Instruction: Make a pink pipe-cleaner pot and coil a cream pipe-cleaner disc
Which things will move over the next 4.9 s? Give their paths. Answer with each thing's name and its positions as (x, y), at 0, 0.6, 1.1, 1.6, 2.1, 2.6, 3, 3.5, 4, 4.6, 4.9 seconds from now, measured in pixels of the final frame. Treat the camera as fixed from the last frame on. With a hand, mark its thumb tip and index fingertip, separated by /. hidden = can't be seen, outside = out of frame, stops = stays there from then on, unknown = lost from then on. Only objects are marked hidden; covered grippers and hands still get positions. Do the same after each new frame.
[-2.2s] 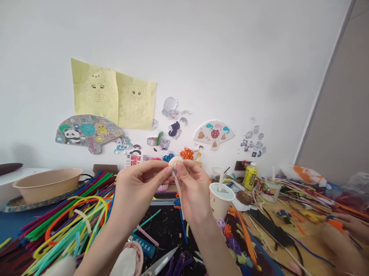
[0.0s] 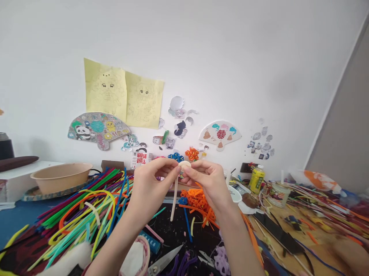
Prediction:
cream pipe-cleaner coil: (184, 166) (184, 170) (184, 170) (183, 165) (180, 166) (181, 169) (182, 168) (180, 166) (180, 170) (181, 173) (181, 173)
left hand: (181, 169)/(180, 170) (180, 171)/(181, 177) (182, 171)/(181, 176) (185, 170)/(182, 170) (180, 169)/(178, 170) (181, 171)/(178, 175) (183, 172)/(180, 173) (180, 170)/(177, 171) (182, 172)/(179, 178) stops
right hand: (183, 168)/(184, 170) (184, 174)/(185, 171) (182, 172)/(184, 171) (182, 167)/(183, 166) (178, 171)/(180, 170) (178, 174)/(180, 171) (180, 170)/(181, 169) (179, 169)/(179, 167) (180, 170)/(180, 167) (181, 173)/(181, 172) (181, 175)/(179, 172)

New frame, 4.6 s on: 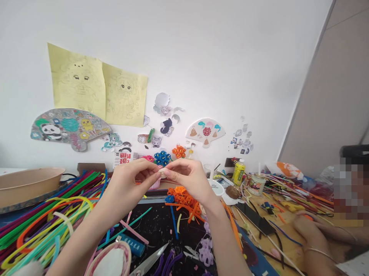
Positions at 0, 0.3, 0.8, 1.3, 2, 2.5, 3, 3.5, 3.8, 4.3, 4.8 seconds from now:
left hand: (164, 172)/(163, 179) (163, 172)/(162, 179) (164, 173)/(163, 179) (163, 173)/(162, 178) (164, 173)/(163, 179) (164, 175)/(163, 180) (163, 175)/(160, 183) (156, 178)/(155, 187) (159, 177)/(158, 183) (164, 174)/(164, 177) (161, 171)/(160, 177)
right hand: (162, 172)/(163, 171) (162, 175)/(162, 171) (162, 174)/(162, 173) (163, 173)/(161, 171) (163, 173)/(162, 173) (166, 174)/(165, 173) (163, 182)/(163, 178) (159, 181)/(155, 184) (160, 179)/(159, 181) (164, 176)/(166, 174) (163, 173)/(162, 170)

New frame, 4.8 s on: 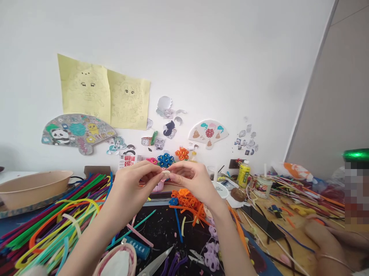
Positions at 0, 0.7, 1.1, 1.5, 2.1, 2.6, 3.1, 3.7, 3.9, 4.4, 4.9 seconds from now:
left hand: (165, 173)/(164, 180) (164, 181)/(166, 184) (163, 177)/(164, 183) (166, 178)/(165, 183) (163, 182)/(162, 185) (164, 180)/(164, 185) (162, 181)/(160, 188) (161, 179)/(157, 188) (161, 178)/(157, 187) (163, 174)/(162, 179) (161, 177)/(158, 185)
right hand: (167, 176)/(166, 172) (168, 181)/(166, 184) (169, 178)/(168, 182) (171, 175)/(168, 180) (165, 181)/(160, 184) (168, 178)/(166, 184) (165, 180)/(160, 182) (172, 175)/(164, 183) (172, 173)/(165, 182) (167, 173)/(165, 176) (163, 179)/(161, 178)

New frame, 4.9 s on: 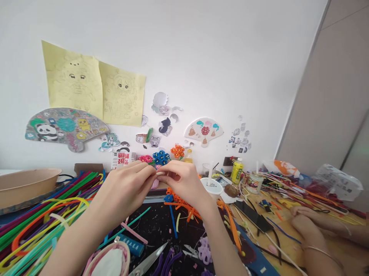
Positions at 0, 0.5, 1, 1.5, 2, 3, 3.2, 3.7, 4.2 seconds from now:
left hand: (154, 174)/(152, 182) (156, 177)/(150, 187) (155, 177)/(150, 186) (159, 175)/(158, 182) (157, 174)/(159, 179) (157, 175)/(158, 179) (158, 174)/(160, 176) (158, 172)/(158, 173) (158, 177)/(156, 182)
right hand: (158, 176)/(155, 175) (162, 176)/(159, 184) (165, 172)/(159, 182) (163, 172)/(161, 180) (162, 172)/(161, 178) (168, 168)/(161, 178) (166, 167)/(162, 176) (161, 166)/(162, 169) (166, 172)/(161, 180)

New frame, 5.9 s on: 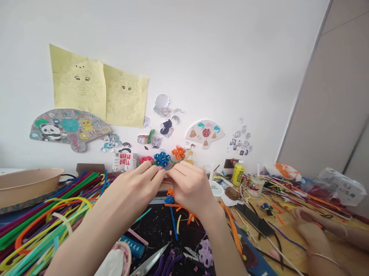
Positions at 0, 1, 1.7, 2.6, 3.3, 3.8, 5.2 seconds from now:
cream pipe-cleaner coil: (168, 173) (171, 169) (165, 176) (163, 173) (165, 176) (163, 171) (100, 242)
left hand: (151, 179)/(156, 191) (164, 174)/(164, 178) (159, 178)/(153, 190) (158, 176)/(155, 183) (160, 179)/(156, 185) (161, 175)/(160, 182) unknown
right hand: (177, 172)/(168, 184) (168, 172)/(170, 172) (173, 172)/(164, 182) (161, 175)/(159, 176) (168, 175)/(166, 180) (162, 175)/(161, 175) (88, 249)/(102, 253)

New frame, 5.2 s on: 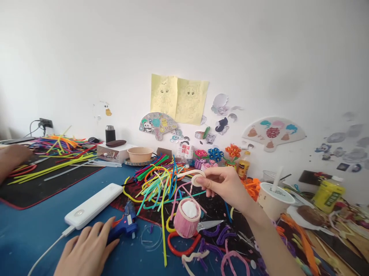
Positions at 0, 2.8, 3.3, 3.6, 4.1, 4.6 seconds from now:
cream pipe-cleaner coil: (198, 179) (178, 196) (177, 195) (184, 191) (187, 187) (190, 186)
blue hot glue gun: (122, 225) hidden hidden hidden (130, 216) (111, 235)
right hand: (195, 179)/(197, 186) (177, 199)/(175, 203) (177, 199)/(176, 204) (180, 195)/(182, 198) (185, 191)/(184, 193) (189, 190)/(186, 192)

